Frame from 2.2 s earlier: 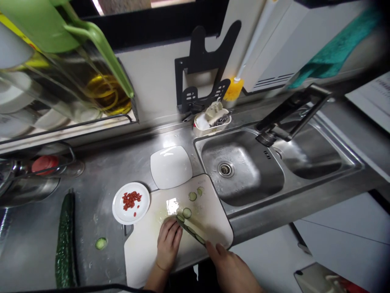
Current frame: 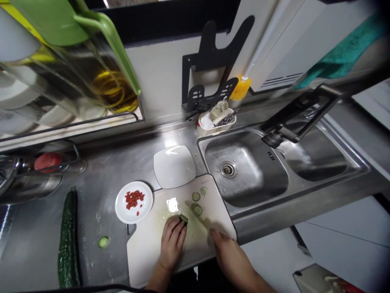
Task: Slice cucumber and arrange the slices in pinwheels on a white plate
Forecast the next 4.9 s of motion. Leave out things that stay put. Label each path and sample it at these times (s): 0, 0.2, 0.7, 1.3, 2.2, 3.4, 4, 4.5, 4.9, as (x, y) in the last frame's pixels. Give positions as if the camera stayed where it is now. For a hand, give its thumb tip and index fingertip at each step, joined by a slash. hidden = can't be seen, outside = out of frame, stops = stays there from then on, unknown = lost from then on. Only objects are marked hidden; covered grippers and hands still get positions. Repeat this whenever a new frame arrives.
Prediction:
kitchen knife: (197, 219) (193, 223) (195, 231) (195, 231) (189, 223) (191, 221) (196, 233) (194, 230) (190, 226)
right hand: (222, 246)/(208, 234) (225, 254)/(207, 240) (229, 262)/(210, 250) (228, 259)/(209, 250) (219, 250)/(202, 243) (223, 252)/(206, 241) (230, 261)/(211, 253) (226, 257)/(208, 251) (222, 252)/(205, 247)

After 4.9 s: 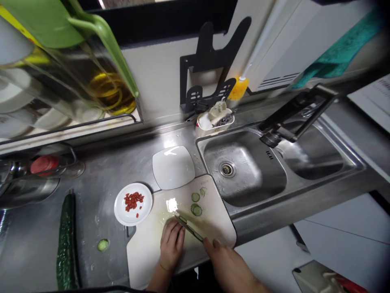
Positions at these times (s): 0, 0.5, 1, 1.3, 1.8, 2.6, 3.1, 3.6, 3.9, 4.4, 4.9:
kitchen knife: (190, 227) (186, 223) (183, 219) (190, 219) (193, 231) (192, 235) (191, 235) (190, 233) (187, 230) (184, 226) (181, 223)
right hand: (222, 253)/(205, 248) (213, 245)/(199, 241) (208, 238)/(196, 235) (216, 242)/(202, 234) (224, 257)/(207, 248) (225, 262)/(207, 254) (226, 263)/(208, 256) (222, 258)/(205, 254) (219, 255)/(203, 251) (212, 249)/(200, 249) (205, 242)/(195, 241)

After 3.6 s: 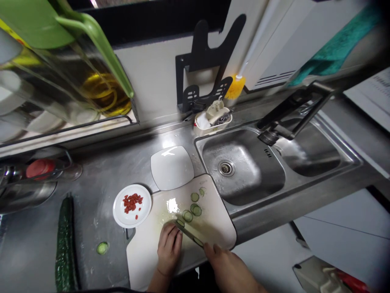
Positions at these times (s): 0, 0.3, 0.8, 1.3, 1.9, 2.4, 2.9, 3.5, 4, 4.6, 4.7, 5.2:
kitchen knife: (190, 234) (187, 230) (184, 227) (180, 223) (185, 224) (191, 235) (190, 233) (184, 227) stops
short cucumber piece: (177, 227) (177, 228) (176, 229) (176, 230) (177, 234) (176, 233) (176, 233) (176, 232) (176, 233) (176, 234) (176, 235) (163, 239)
left hand: (177, 234)/(180, 228) (177, 234)/(180, 228) (177, 234)/(181, 228) (177, 233)/(180, 228) (177, 233)/(179, 226) (178, 233)/(179, 228) (178, 233)/(180, 228) (177, 233)/(179, 227) (177, 233)/(179, 227) (178, 232)/(179, 226) (178, 233)/(179, 226) (166, 238)/(163, 231)
right hand: (222, 257)/(206, 254) (219, 255)/(203, 251) (212, 249)/(200, 249) (205, 242)/(195, 241) (215, 248)/(201, 243) (224, 259)/(207, 254) (221, 256)/(205, 252) (214, 250)/(201, 249) (206, 241)/(195, 240) stops

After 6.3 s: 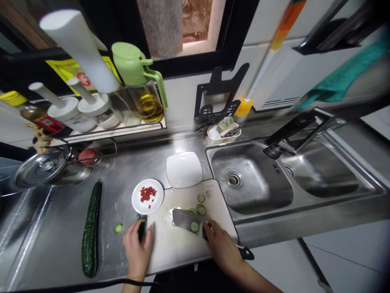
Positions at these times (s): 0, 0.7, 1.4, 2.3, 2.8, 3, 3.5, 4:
kitchen knife: (190, 222) (196, 217) (211, 216) (191, 228) (191, 227) (192, 228) (201, 234) (201, 235)
cucumber slice: (194, 226) hidden hidden (178, 214) (177, 215) (177, 215) (167, 215) (162, 215)
left hand: (151, 228)/(143, 219) (194, 236)/(199, 232) (184, 223)/(187, 218) (171, 215)/(174, 219) (171, 215)/(174, 219) (172, 215)/(174, 219) (162, 217)/(164, 219) (183, 217)/(182, 223)
right hand: (213, 236)/(204, 226) (216, 232)/(207, 226) (223, 232)/(222, 238) (213, 247)/(200, 241) (209, 248)/(197, 241) (210, 250)/(199, 243) (228, 258)/(215, 254) (231, 260)/(216, 251)

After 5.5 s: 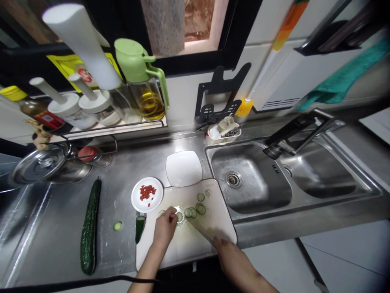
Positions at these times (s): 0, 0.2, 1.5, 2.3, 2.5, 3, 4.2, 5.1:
kitchen knife: hidden (196, 227) (198, 230) (200, 233) (200, 233) (202, 233) (196, 226) hidden
cucumber slice: (179, 217) (179, 217) (179, 217) (165, 216) (161, 214) stops
cucumber slice: (188, 212) (188, 212) (188, 212) (188, 212) (188, 212) (189, 213) (181, 215) (181, 215)
left hand: (174, 217)/(177, 213) (173, 217)/(174, 212) (172, 216)/(174, 212) (169, 214)/(168, 210) (181, 213)/(183, 206) (184, 215)/(187, 212) (174, 214)/(177, 218) (175, 214)/(178, 218)

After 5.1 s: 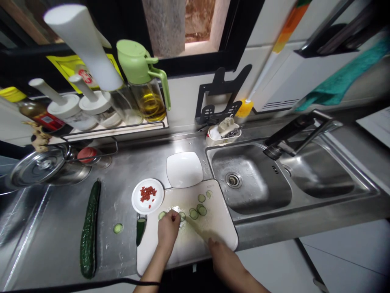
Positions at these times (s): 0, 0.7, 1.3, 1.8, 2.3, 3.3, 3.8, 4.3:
kitchen knife: hidden (203, 232) (202, 233) (203, 233) (203, 232) (198, 228) (196, 226) (201, 231)
cucumber slice: (194, 214) (194, 214) (194, 214) (194, 215) (195, 216) (183, 217) stops
cucumber slice: (182, 216) (163, 216) stops
left hand: (176, 215)/(179, 219) (158, 218)/(160, 218) (187, 215)/(189, 213) (190, 215)/(192, 213) (190, 216)/(194, 214) (176, 216)/(179, 219) stops

